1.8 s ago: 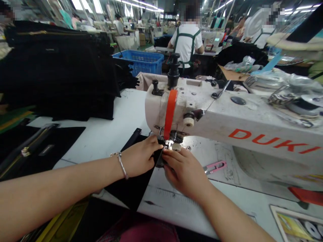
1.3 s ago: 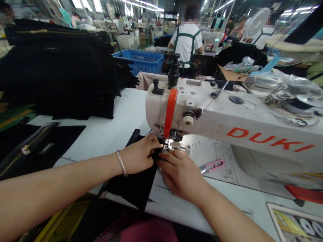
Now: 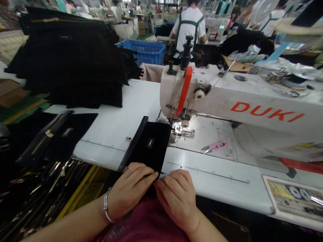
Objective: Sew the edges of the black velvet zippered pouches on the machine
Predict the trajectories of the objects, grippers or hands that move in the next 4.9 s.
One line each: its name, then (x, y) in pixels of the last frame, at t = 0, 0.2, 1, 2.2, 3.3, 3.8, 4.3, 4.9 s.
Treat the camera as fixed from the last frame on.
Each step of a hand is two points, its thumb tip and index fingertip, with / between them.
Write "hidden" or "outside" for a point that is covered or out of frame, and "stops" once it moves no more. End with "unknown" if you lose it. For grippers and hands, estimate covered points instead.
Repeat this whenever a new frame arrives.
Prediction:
black velvet zippered pouch: (148, 148) (148, 148) (149, 149) (155, 126) (154, 110) (152, 110) (143, 136) (145, 130)
left hand: (149, 182)/(159, 176) (149, 181)/(158, 176) (150, 185)/(160, 179) (161, 151)/(167, 151) unknown
right hand: (159, 185)/(156, 183) (160, 186)/(156, 184) (164, 183)/(159, 180) (169, 158)/(164, 153) (173, 141)/(170, 134) (173, 142)/(170, 135) (177, 145)/(169, 140) (178, 145)/(169, 139)

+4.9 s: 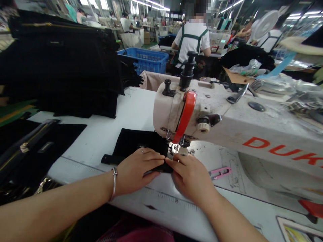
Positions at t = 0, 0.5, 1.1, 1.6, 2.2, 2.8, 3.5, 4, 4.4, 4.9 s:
black velvet zippered pouch: (137, 148) (141, 134) (139, 136) (141, 132) (139, 131) (135, 133) (38, 178) outside hidden hidden
black velvet zippered pouch: (42, 148) (42, 148) (42, 148) (42, 148) (42, 148) (42, 148) (42, 148) (42, 148) (51, 145) outside
left hand: (159, 172)/(167, 163) (162, 155)/(167, 150) (163, 154)/(165, 155) (165, 148)/(166, 149) (165, 146)/(166, 147) (161, 148)/(167, 148) outside/(12, 182) outside (50, 126)/(43, 129) (2, 150)/(14, 142)
right hand: (175, 168)/(165, 159) (176, 162)/(169, 153) (173, 160)/(169, 157) (174, 158)/(168, 151) (174, 157)/(168, 151) (171, 160)/(166, 152) unknown

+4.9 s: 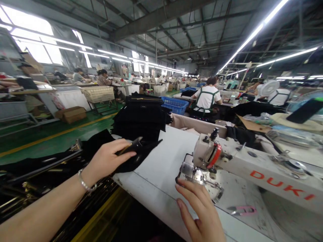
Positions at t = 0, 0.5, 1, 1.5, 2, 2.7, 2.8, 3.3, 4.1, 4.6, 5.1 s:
black velvet zippered pouch: (134, 155) (167, 218) (174, 232) (147, 217) (172, 170) (173, 169) (173, 168) (175, 169) (175, 168) (177, 164) (176, 165)
left hand: (134, 154)/(132, 151) (169, 198)/(172, 193) (171, 201)/(170, 203) (173, 189)/(167, 193) (192, 170)/(193, 168) (188, 181)/(197, 176) (188, 180)/(197, 175) (186, 190)/(193, 188) (187, 190)/(194, 192) (189, 187)/(195, 189) (188, 187)/(193, 190)
right hand: (183, 203)/(176, 189) (185, 213)/(184, 213) (186, 212)/(189, 220) (181, 230)/(167, 219) (195, 189)/(189, 185) (195, 193)/(188, 186) (195, 192)/(189, 185) (214, 206)/(197, 191) (195, 203)/(190, 198) (197, 200)/(193, 196) (201, 199)/(194, 192)

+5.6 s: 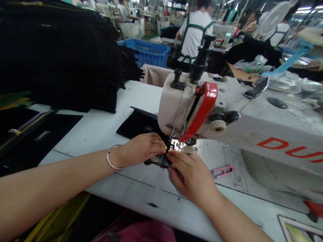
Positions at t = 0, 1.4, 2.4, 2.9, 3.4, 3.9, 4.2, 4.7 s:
black velvet zippered pouch: (143, 130) (141, 128) (147, 167) (147, 166) (146, 165) (149, 151) (152, 141) (152, 125)
left hand: (164, 152)/(167, 154) (162, 139)/(168, 141) (166, 182)/(171, 158) (150, 209)/(161, 204) (150, 210)/(158, 212) (152, 187)/(159, 189) (157, 170)/(163, 171) (163, 150)/(167, 153)
right hand: (172, 168)/(167, 156) (171, 164)/(169, 150) (172, 185)/(164, 175) (164, 222)/(159, 218) (168, 224)/(160, 216) (164, 205)/(157, 192) (167, 187)/(160, 176) (173, 165)/(167, 154)

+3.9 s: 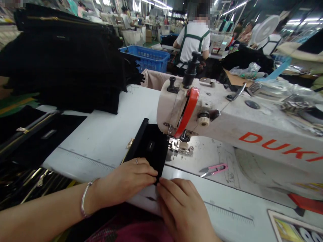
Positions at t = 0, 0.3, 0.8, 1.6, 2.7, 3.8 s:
black velvet zippered pouch: (148, 149) (151, 140) (152, 125) (151, 121) (140, 144) (142, 130)
left hand: (150, 182)/(157, 185) (156, 167)/(161, 168) (161, 148)/(165, 151) (164, 138)/(166, 140) (159, 168)/(167, 162) (162, 151)/(165, 151)
right hand: (161, 198)/(155, 187) (164, 182)/(158, 172) (170, 162)/(165, 153) (170, 157)/(167, 147) (174, 162)/(166, 156) (171, 157)/(169, 156)

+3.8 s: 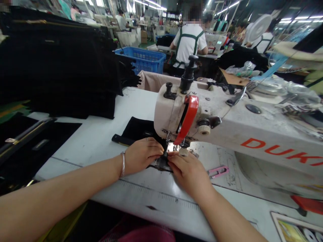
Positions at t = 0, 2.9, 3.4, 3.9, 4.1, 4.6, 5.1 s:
black velvet zippered pouch: (36, 146) (36, 146) (15, 153) (41, 158) (59, 159) (87, 216) outside
right hand: (171, 162)/(169, 161) (315, 117)/(311, 107) unknown

